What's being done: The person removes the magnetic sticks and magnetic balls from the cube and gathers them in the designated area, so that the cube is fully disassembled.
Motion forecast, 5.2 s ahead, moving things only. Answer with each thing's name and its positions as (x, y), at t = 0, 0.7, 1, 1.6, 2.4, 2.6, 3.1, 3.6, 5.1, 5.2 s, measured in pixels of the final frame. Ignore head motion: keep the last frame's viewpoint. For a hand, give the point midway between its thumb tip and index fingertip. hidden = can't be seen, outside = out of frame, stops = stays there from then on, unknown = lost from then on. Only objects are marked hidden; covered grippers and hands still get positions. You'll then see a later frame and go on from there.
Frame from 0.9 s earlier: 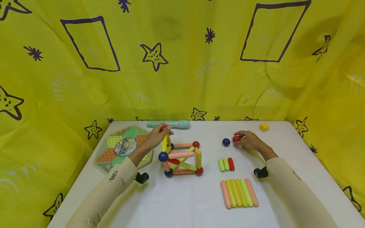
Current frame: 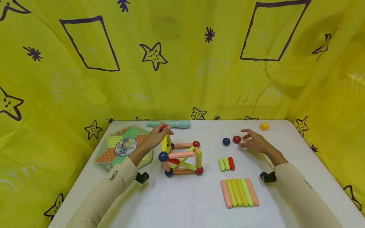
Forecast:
long yellow magnetic stick: (199, 158) (199, 160) (199, 159) (201, 154) (246, 163) (257, 172) (262, 189) (259, 192) hidden hidden
right hand: (242, 138) (202, 165) (200, 166) (202, 161) (247, 160) (257, 166) (260, 182) (257, 184) (182, 157) (179, 158)

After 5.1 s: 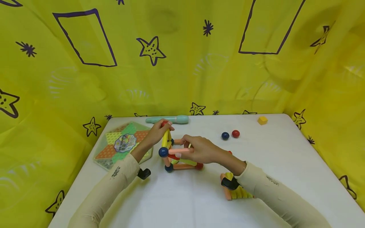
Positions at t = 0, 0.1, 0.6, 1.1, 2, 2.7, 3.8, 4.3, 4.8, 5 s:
long pink magnetic stick: (180, 151) (180, 151) (176, 150) (191, 150) (260, 175) (267, 180) (262, 184) stops
right hand: (182, 152) (178, 153) (172, 155) (188, 149) (256, 171) (263, 176) (262, 178) (245, 162) (190, 159) (182, 161)

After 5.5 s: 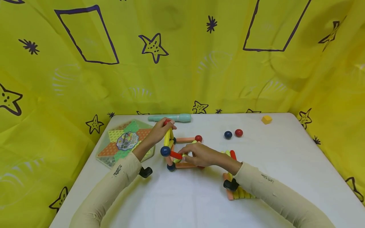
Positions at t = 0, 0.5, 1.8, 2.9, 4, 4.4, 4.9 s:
long light green magnetic stick: (185, 157) (186, 153) (206, 146) (229, 152) (273, 179) (271, 183) (271, 185)
right hand: (183, 158) (188, 155) (204, 152) (228, 153) (273, 178) (273, 183) (272, 179)

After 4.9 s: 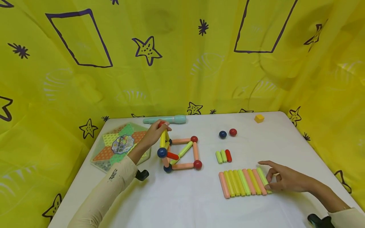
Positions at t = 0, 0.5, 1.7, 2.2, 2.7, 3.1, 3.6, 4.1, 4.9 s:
short red magnetic stick: (172, 156) (172, 156) (173, 155) (175, 154) (176, 154) (177, 154) (177, 154) (181, 153) (201, 153)
right hand: (266, 175) (252, 162) (171, 159) (172, 157) (173, 158) (173, 158) (173, 158) (176, 158) (200, 156)

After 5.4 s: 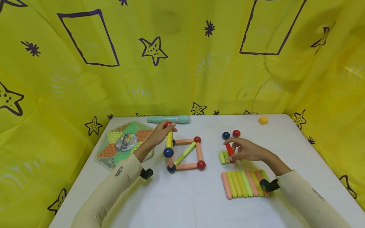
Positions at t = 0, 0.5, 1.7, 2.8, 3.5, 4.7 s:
short red magnetic stick: (230, 151) (237, 156) (233, 157) stops
magnetic stick and ball cube frame: (183, 151) (183, 151) (178, 150) (178, 153) stops
long pink magnetic stick: (170, 162) (170, 162) (182, 163) (194, 156) stops
left hand: (177, 126) (177, 126) (168, 131) (173, 150) stops
right hand: (230, 153) (237, 159) (203, 149) (204, 141) (194, 148) (192, 150)

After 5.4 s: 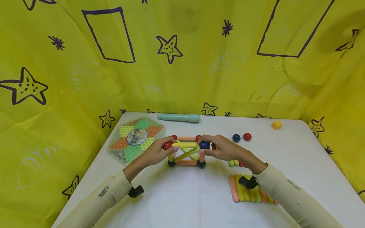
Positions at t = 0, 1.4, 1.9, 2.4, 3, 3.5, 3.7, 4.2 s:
long pink magnetic stick: (202, 156) (202, 157) (202, 156) (204, 156) (212, 145) (277, 171) (288, 187) (282, 189)
right hand: (201, 150) (204, 154) (203, 149) (205, 161) (212, 150) (274, 166) (284, 179) (280, 182)

